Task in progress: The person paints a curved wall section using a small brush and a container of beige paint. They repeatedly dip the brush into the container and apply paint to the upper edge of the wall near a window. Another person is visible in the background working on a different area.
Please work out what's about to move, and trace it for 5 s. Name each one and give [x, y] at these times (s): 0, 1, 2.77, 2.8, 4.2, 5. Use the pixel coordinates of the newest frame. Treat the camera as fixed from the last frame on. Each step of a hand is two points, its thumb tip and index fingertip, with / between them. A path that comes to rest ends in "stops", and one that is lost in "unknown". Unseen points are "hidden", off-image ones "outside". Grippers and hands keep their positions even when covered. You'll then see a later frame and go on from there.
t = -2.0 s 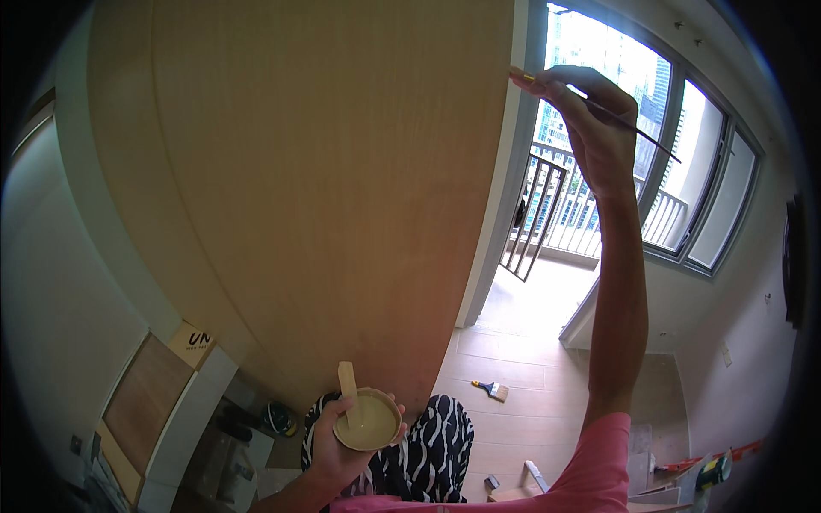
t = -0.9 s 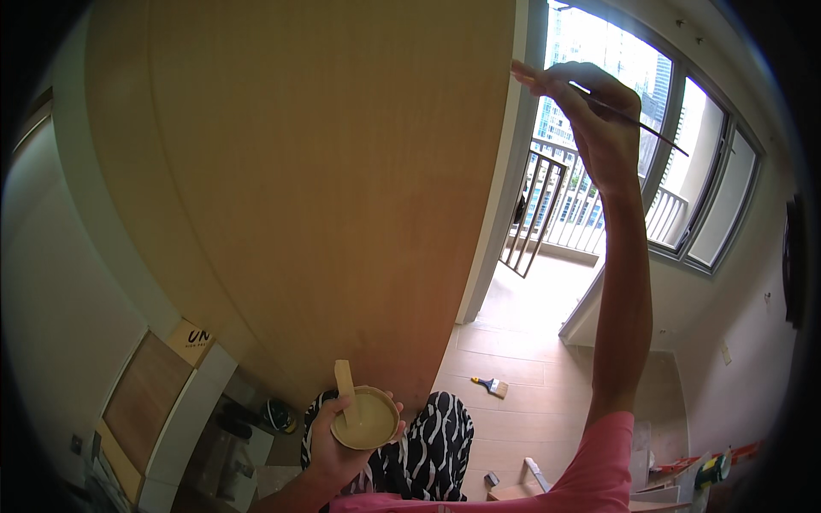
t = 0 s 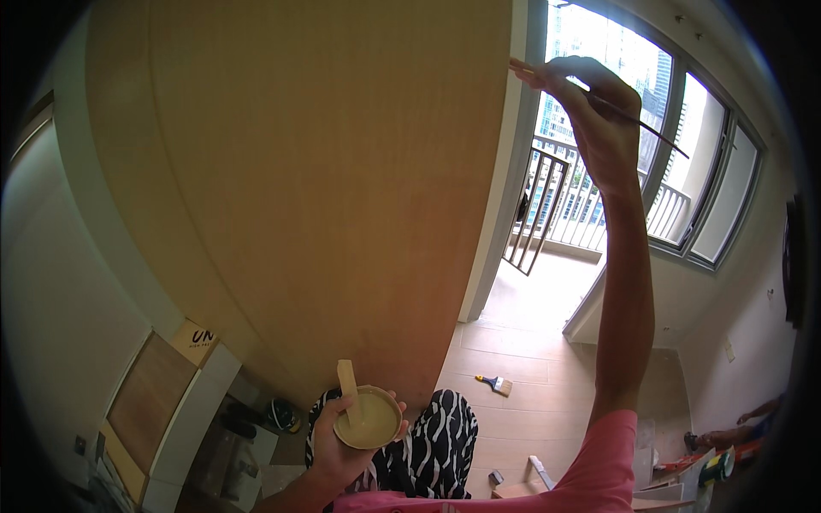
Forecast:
thin purple-handled paintbrush: [603, 103] [599, 113] [601, 120] stops
right hand: [548, 84]/[540, 80] [547, 94]/[537, 86] [541, 101]/[531, 99] [541, 102]/[531, 100] [541, 108]/[530, 105] [544, 101]/[531, 95]

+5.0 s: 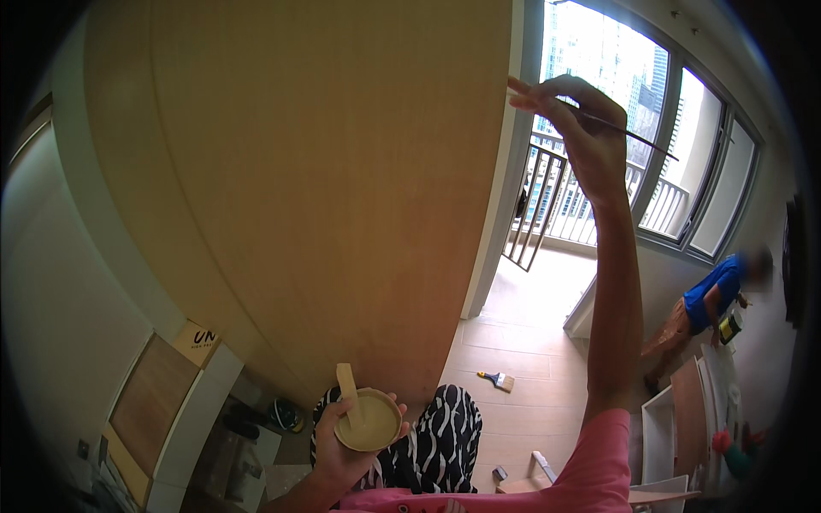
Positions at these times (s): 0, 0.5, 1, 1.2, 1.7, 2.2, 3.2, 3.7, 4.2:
thin purple-handled paintbrush: [594, 118] [593, 127] [601, 93] [604, 91] [603, 101] [601, 108] [462, 373] [419, 406] [413, 402]
paper cup of beige paint with stir stick: [367, 419] [367, 422] [368, 422] [367, 423] [367, 424] [368, 423] [376, 425] [356, 416] [350, 411]
left hand: [348, 401]/[376, 394] [349, 402]/[377, 396] [348, 402]/[377, 396] [347, 403]/[375, 396] [348, 404]/[375, 397] [347, 404]/[375, 397] [353, 402]/[383, 394] [333, 397]/[351, 390] [328, 391]/[346, 384]
right hand: [543, 97]/[530, 91] [538, 109]/[528, 106] [554, 65]/[536, 53] [549, 66]/[534, 56] [545, 81]/[532, 76] [540, 88]/[527, 84] [435, 377]/[427, 363] [389, 423]/[375, 416] [385, 420]/[371, 411]

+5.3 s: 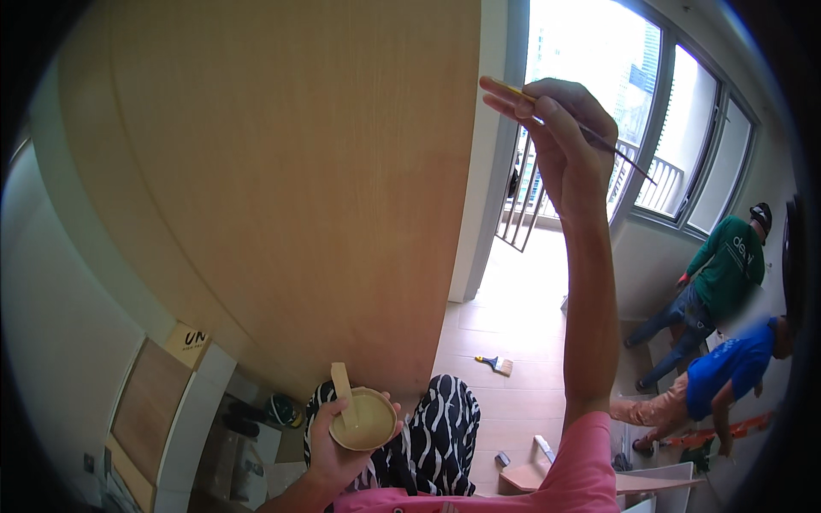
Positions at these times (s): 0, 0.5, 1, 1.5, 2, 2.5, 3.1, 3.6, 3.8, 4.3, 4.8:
thin purple-handled paintbrush: [577, 123] [592, 109] [595, 100] [602, 105] [596, 96] [599, 113] [597, 118] [591, 125] [594, 117] [599, 94] [600, 88]
right hand: [542, 104]/[525, 90] [541, 81]/[528, 68] [541, 74]/[527, 62] [543, 76]/[528, 67] [537, 73]/[522, 63] [535, 92]/[523, 87] [530, 101]/[518, 95] [526, 111]/[513, 110] [529, 97]/[516, 93] [533, 68]/[521, 57] [535, 68]/[521, 62]

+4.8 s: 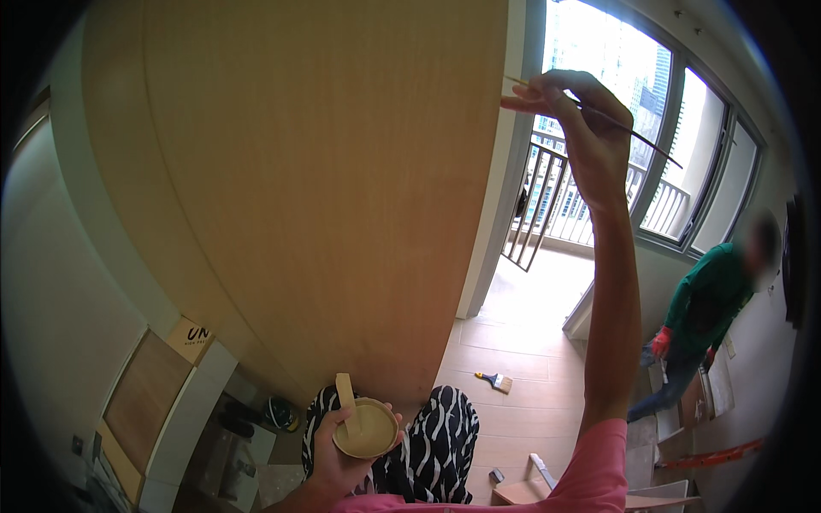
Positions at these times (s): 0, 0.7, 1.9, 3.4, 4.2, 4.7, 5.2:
thin purple-handled paintbrush: [598, 112] [597, 104] [594, 119] [618, 219] [590, 138] [593, 141] [596, 127]
right hand: [545, 94]/[534, 88] [547, 83]/[535, 71] [543, 103]/[531, 94] [544, 149]/[516, 112] [545, 111]/[532, 100] [539, 120]/[526, 115] [547, 99]/[533, 88]

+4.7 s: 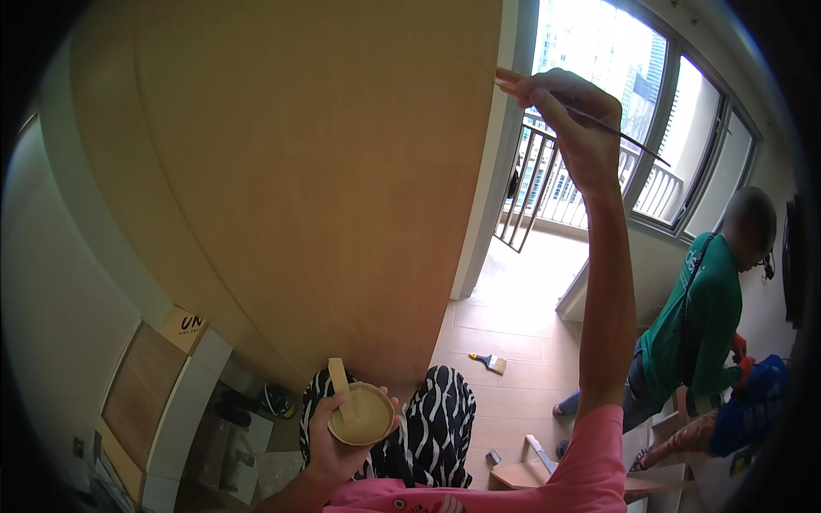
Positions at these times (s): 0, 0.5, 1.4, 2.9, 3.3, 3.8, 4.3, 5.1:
thin purple-handled paintbrush: [588, 115] [591, 102] [595, 112] [592, 113] [482, 273] [472, 284] [473, 292] [518, 335]
paper cup of beige paint with stir stick: [358, 413] [359, 414] [359, 416] [361, 414] [369, 406] [383, 389] [383, 387] [378, 376]
right hand: [534, 94]/[521, 88] [542, 73]/[528, 63] [539, 89]/[527, 90] [568, 88]/[547, 70] [440, 251]/[454, 216] [433, 273]/[448, 241] [435, 273]/[452, 242] [494, 326]/[492, 312]

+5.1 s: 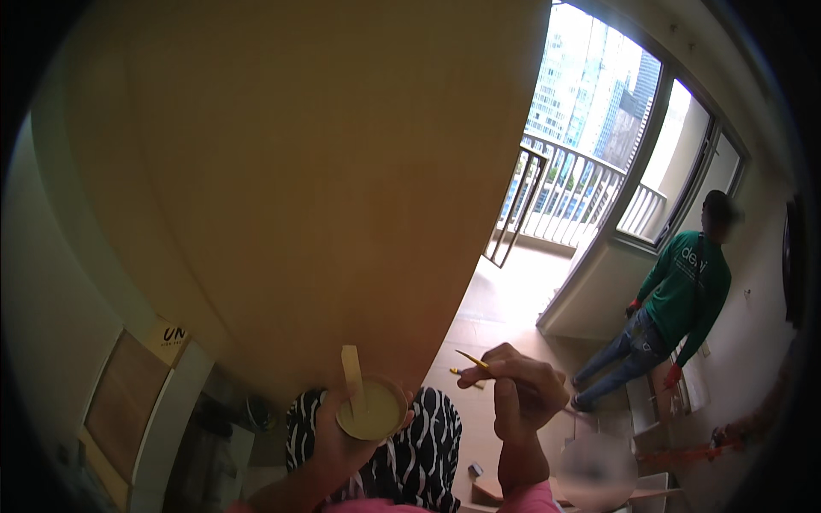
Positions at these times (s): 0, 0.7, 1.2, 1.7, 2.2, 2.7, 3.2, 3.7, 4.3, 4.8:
thin purple-handled paintbrush: [516, 382] [490, 370] [463, 411] [463, 410] [457, 409] [580, 303] [474, 386] [477, 399] [465, 391] [583, 220]
paper cup of beige paint with stir stick: [371, 409] [383, 393] [392, 409] [391, 414] [387, 416] [379, 407] [381, 409] [390, 410] [387, 410] [371, 410]
left hand: [349, 381]/[388, 381] [358, 366]/[392, 360] [369, 381]/[394, 374] [365, 384]/[390, 376] [362, 388]/[385, 380] [356, 378]/[396, 374] [355, 378]/[380, 368] [365, 381]/[388, 369] [362, 379]/[385, 372] [349, 384]/[383, 377]
right hand: [492, 372]/[493, 361] [445, 374]/[440, 363] [432, 421]/[422, 406] [421, 422]/[420, 410] [421, 418]/[424, 409] [572, 303]/[553, 293] [423, 399]/[420, 389] [428, 410]/[423, 400] [432, 402]/[430, 393] [578, 213]/[565, 196]

